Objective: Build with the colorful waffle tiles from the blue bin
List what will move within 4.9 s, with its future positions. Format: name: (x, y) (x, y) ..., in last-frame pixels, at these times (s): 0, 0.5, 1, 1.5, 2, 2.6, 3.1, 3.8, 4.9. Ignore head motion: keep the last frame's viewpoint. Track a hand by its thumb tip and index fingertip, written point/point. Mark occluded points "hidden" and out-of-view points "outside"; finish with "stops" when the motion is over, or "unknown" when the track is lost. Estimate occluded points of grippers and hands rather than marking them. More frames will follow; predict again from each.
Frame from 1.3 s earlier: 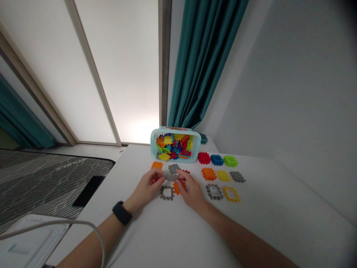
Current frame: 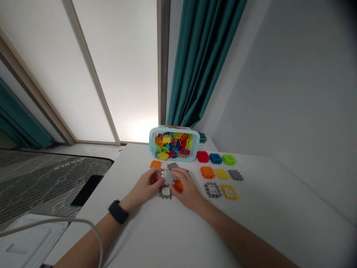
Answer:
solid gray waffle tile: (168, 177) (164, 179) (166, 179) (164, 180) (165, 180) (164, 177) (164, 177) (165, 179) (207, 175)
left hand: (165, 180)/(165, 173) (160, 187)/(163, 173) (159, 182)/(162, 176) (156, 180)/(162, 174) (157, 182)/(161, 174) (161, 187)/(162, 173) (160, 186)/(162, 172) (161, 187)/(163, 173) (200, 182)/(201, 172)
right hand: (172, 185)/(170, 173) (170, 188)/(165, 179) (169, 187)/(168, 177) (172, 186)/(165, 179) (170, 188)/(166, 175) (171, 186)/(167, 181) (173, 186)/(168, 181) (172, 187)/(170, 184) (217, 182)/(212, 178)

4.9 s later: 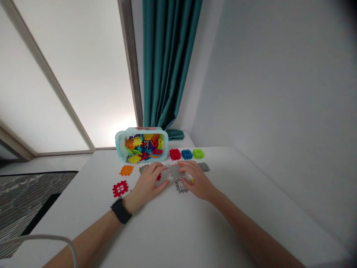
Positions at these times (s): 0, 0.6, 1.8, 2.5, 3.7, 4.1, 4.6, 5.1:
solid gray waffle tile: (174, 173) (204, 165) stops
left hand: (168, 181)/(168, 171) (178, 176)/(180, 171) (175, 176)/(178, 174) (175, 176)/(178, 174) (175, 177)/(178, 175) (176, 177)/(179, 175) (168, 174)/(170, 173) (140, 177)/(143, 177)
right hand: (183, 178)/(179, 174) (209, 169)/(208, 166) (209, 172)/(206, 169) (210, 172)/(206, 167) (210, 172)/(207, 168) (207, 172)/(201, 166) (190, 174)/(183, 170) (165, 178)/(159, 177)

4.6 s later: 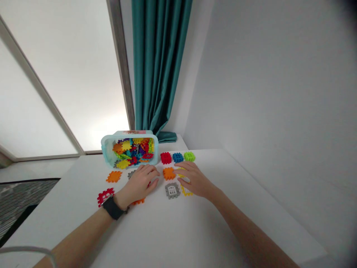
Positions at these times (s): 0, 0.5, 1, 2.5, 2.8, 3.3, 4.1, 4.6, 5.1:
red window waffle tile: (106, 197) hidden hidden (110, 194) (116, 195) (123, 200) (123, 195) (123, 195) (127, 197)
left hand: (157, 180)/(159, 179) (127, 185)/(130, 184) (111, 194)/(116, 193) (112, 202)/(114, 192) (117, 204)/(115, 200) (121, 208)/(123, 202) (119, 205)/(121, 189) (117, 203)/(120, 187) (118, 203)/(124, 199)
right hand: (179, 178)/(172, 175) (153, 185)/(147, 184) (134, 202)/(128, 199) (136, 202)/(127, 197) (136, 200)/(127, 192) (131, 205)/(122, 199) (132, 203)/(125, 198) (135, 200)/(127, 196) (134, 198)/(129, 197)

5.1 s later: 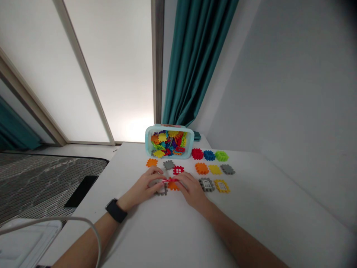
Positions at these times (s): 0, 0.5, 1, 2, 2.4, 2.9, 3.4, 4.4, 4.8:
left hand: (164, 184)/(167, 181) (164, 187)/(165, 171) (164, 187)/(164, 174) (163, 188)/(163, 173) (165, 186)/(162, 173) (164, 185)/(163, 181) (164, 188)/(164, 175) stops
right hand: (176, 183)/(171, 181) (174, 180)/(172, 175) (175, 181)/(172, 172) (175, 187)/(169, 180) (173, 183)/(173, 172) (178, 179)/(174, 175) (175, 187)/(170, 180) stops

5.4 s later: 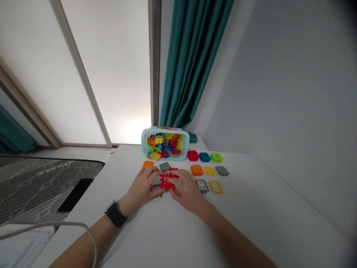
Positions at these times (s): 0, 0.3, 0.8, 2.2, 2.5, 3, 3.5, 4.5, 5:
red window waffle tile: (167, 181) (174, 175) (196, 162) (194, 154) stops
left hand: (165, 190)/(163, 176) (171, 184)/(170, 172) (186, 169)/(188, 159) (187, 173)/(188, 171) (187, 174)/(188, 171) (187, 173)/(188, 172) (187, 173)/(188, 172) (182, 165)/(182, 164) (163, 167)/(163, 168)
right hand: (172, 188)/(166, 182) (179, 183)/(172, 176) (200, 168)/(196, 163) (198, 157)/(194, 153) (198, 157)/(194, 153) (197, 157)/(194, 153) (198, 158)/(194, 153) (194, 161)/(189, 157) (182, 168)/(177, 167)

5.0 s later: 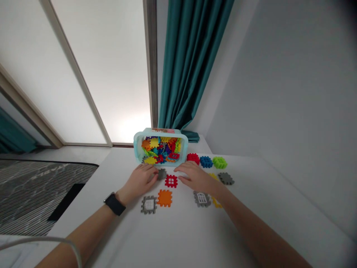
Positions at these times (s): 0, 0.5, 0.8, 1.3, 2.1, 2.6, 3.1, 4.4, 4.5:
solid orange waffle tile: (143, 172) (143, 172) (142, 173) (143, 177) (148, 177) (152, 181) (153, 176) (152, 180) (152, 179)
left hand: (157, 175)/(158, 177) (141, 178)/(144, 176) (137, 180)/(143, 175) (141, 182)/(141, 179) (144, 185)/(142, 182) (148, 190)/(148, 185) (147, 183)/(147, 171) (149, 188)/(149, 173) (149, 186)/(148, 173)
right hand: (179, 177)/(173, 175) (167, 181)/(162, 177) (163, 184)/(158, 180) (164, 184)/(158, 180) (161, 182)/(153, 183) (160, 187)/(153, 190) (158, 177)/(156, 172) (159, 185)/(152, 179) (159, 185)/(153, 180)

